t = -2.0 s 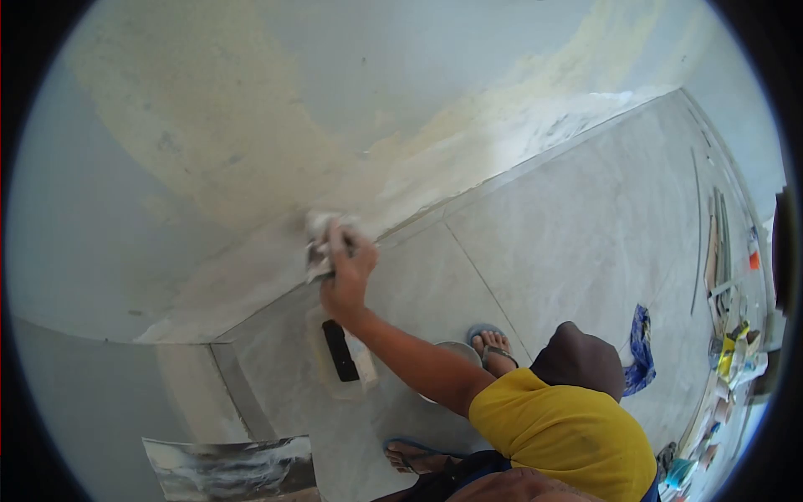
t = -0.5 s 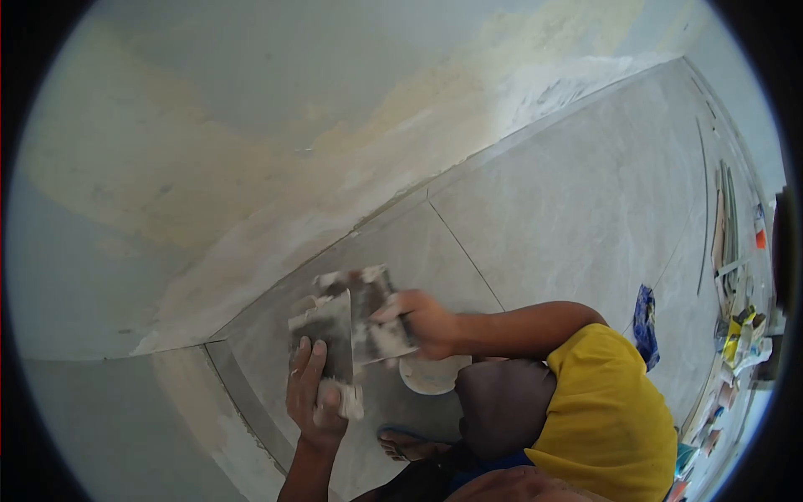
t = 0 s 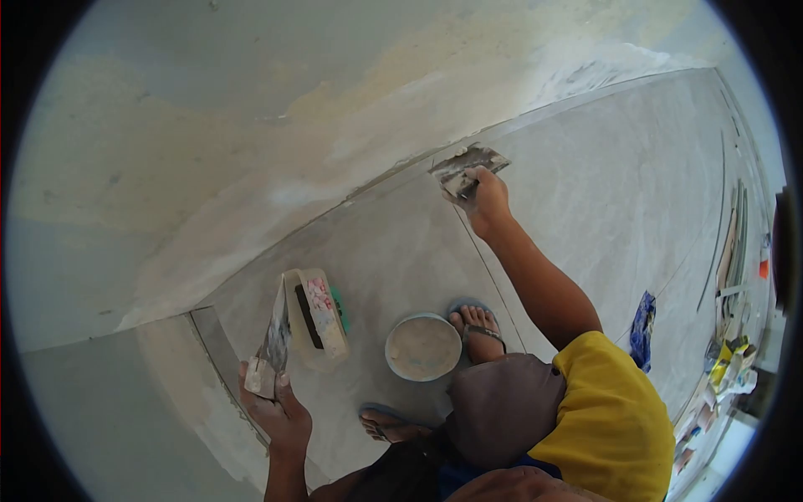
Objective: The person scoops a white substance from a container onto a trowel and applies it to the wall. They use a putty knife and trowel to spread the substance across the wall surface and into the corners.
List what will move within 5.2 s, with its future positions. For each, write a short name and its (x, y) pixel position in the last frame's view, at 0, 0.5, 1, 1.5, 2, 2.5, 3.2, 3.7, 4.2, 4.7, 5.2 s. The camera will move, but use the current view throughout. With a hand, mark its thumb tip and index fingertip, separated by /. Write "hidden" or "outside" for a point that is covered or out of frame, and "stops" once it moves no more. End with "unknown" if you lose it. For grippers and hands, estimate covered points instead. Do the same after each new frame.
small metal putty knife: (467, 172) (432, 113) (448, 122) (466, 131) (440, 141) (368, 220) (358, 374) (422, 311) (440, 314) (384, 435) outside
wide metal trowel with wooden grip: (271, 345) (247, 360) (205, 389) (199, 383) (197, 385) (246, 377) (292, 394) (260, 433) (240, 447) outside hidden
round plaster container: (423, 348) (423, 348) (423, 348) (423, 348) (423, 348) (423, 348) (423, 348) (423, 348) (427, 344) (381, 488) outside
left hand: (277, 378)/(244, 360) (256, 396)/(214, 384) (206, 425)/(176, 418) (195, 423)/(168, 415) (191, 425)/(168, 417) (211, 388)/(226, 372) (254, 396)/(260, 376) (232, 437)/(239, 421) (224, 451)/(236, 444) outside unknown
right hand: (473, 170)/(460, 167) (430, 99)/(424, 97) (426, 147)/(445, 129) (443, 149)/(460, 136) (433, 168)/(446, 137) (367, 230)/(368, 209) (354, 374)/(330, 359) (422, 312)/(418, 299) (437, 315)/(431, 306) (371, 446)/(375, 421) outside

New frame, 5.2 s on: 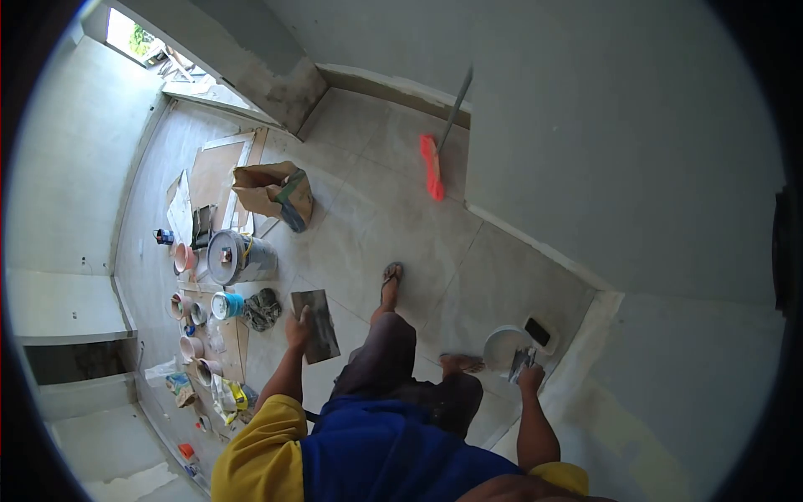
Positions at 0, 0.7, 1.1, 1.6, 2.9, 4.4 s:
small metal putty knife: (522, 364) (404, 216) (395, 176) (398, 161) (444, 127) (459, 180)
wide metal trowel with wooden grip: (315, 325) (233, 200) (245, 161) (339, 125) hidden (387, 141)
round plaster container: (507, 351) (386, 201) (379, 160) (387, 150) (399, 143) (399, 143)
broom with pink bristles: (435, 161) (435, 161) (435, 161) (435, 161) (429, 141) (429, 192)
left hand: (308, 307)/(300, 307) (219, 189)/(223, 192) (232, 150)/(238, 159) (337, 115)/(337, 122) unknown
right hand: (523, 366)/(531, 367) (404, 215)/(417, 222) (395, 173)/(405, 180) (399, 159)/(403, 164) (441, 127)/(448, 125) (457, 177)/(465, 181)

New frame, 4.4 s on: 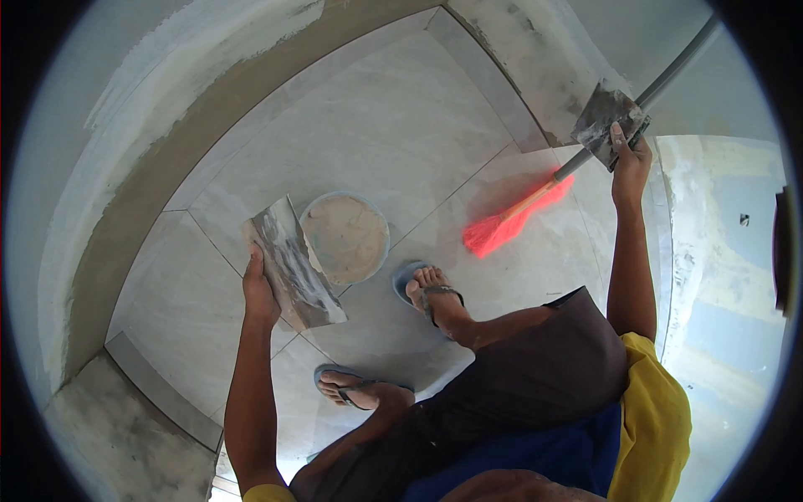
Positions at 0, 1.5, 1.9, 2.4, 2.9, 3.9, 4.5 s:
small metal putty knife: (609, 124) (735, 333) (656, 283) (567, 286) (564, 250) (360, 229) (394, 211)
wide metal trowel with wooden grip: (294, 265) (297, 258) (299, 263) (299, 264) (300, 263) (306, 257) (327, 244)
broom with pink bristles: (533, 203) (638, 299) (617, 334) (600, 237) (575, 205) (530, 217) (530, 217)
left hand: (252, 246)/(276, 236) (259, 234)/(282, 224) (257, 237)/(281, 229) (261, 238)/(286, 236) (262, 237)/(293, 229) (267, 235)/(300, 226) (285, 224)/(310, 219)
right hand: (617, 124)/(616, 116) (737, 342)/(738, 340) (661, 282)/(664, 286) (572, 282)/(574, 281) (568, 247)/(570, 239) (365, 226)/(373, 224) (414, 222)/(380, 217)

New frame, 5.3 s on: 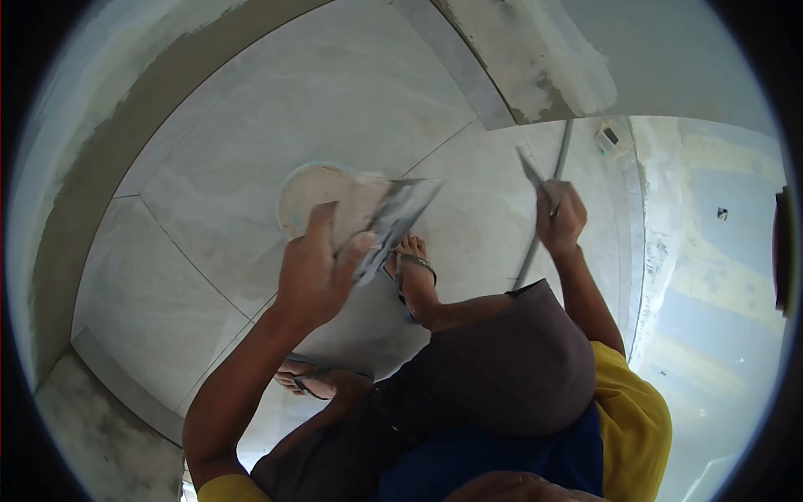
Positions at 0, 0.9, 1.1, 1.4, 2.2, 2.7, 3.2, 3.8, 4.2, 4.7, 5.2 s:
small metal putty knife: (537, 179) (547, 130) (571, 123) (584, 125) (530, 129) (564, 119) (524, 125) (541, 119) (588, 121) (609, 118) (403, 188)
wide metal trowel with wooden grip: (383, 223) (346, 231) (347, 233) (351, 235) (345, 239) (337, 240) (340, 241) (343, 242) (340, 249) (328, 253) (322, 239)
left hand: (365, 235)/(336, 202) (328, 233)/(309, 211) (331, 234)/(312, 214) (334, 235)/(314, 214) (325, 238)/(306, 219) (318, 238)/(299, 221) (320, 239)/(304, 226) (324, 241)/(308, 226) (319, 244)/(301, 224) (307, 236)/(299, 224) (276, 214)/(289, 199)
right hand: (542, 189)/(545, 187) (551, 141)/(557, 140) (574, 130)/(582, 134) (583, 127)/(591, 135) (536, 140)/(542, 140) (562, 130)/(570, 136) (529, 132)/(535, 130) (544, 126)/(551, 127) (587, 126)/(596, 132) (601, 122)/(610, 127) (414, 169)/(403, 163)

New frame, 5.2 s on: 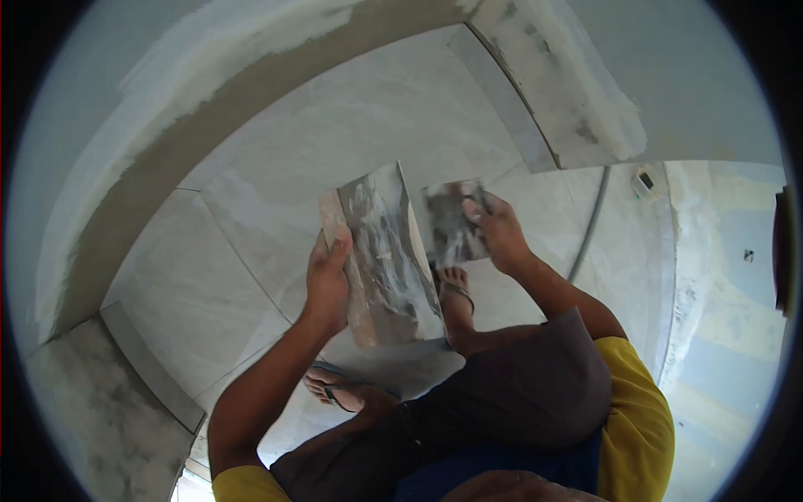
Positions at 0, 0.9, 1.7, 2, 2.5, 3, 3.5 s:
small metal putty knife: (455, 221) (462, 63) (463, 12) (419, 16) (418, 19) (341, 26) (435, 177)
wide metal trowel with wooden grip: (383, 257) (267, 252) (237, 286) (243, 276) (248, 270) (254, 264) (299, 250)
left hand: (347, 229)/(356, 219) (266, 284)/(247, 254) (227, 301)/(193, 294) (229, 292)/(192, 285) unknown
right hand: (466, 205)/(457, 199) (473, 64)/(472, 47) (448, 22)/(463, 16) (410, 26)/(424, 12) (409, 28)/(431, 9) (335, 58)/(352, 12) (439, 178)/(436, 172)

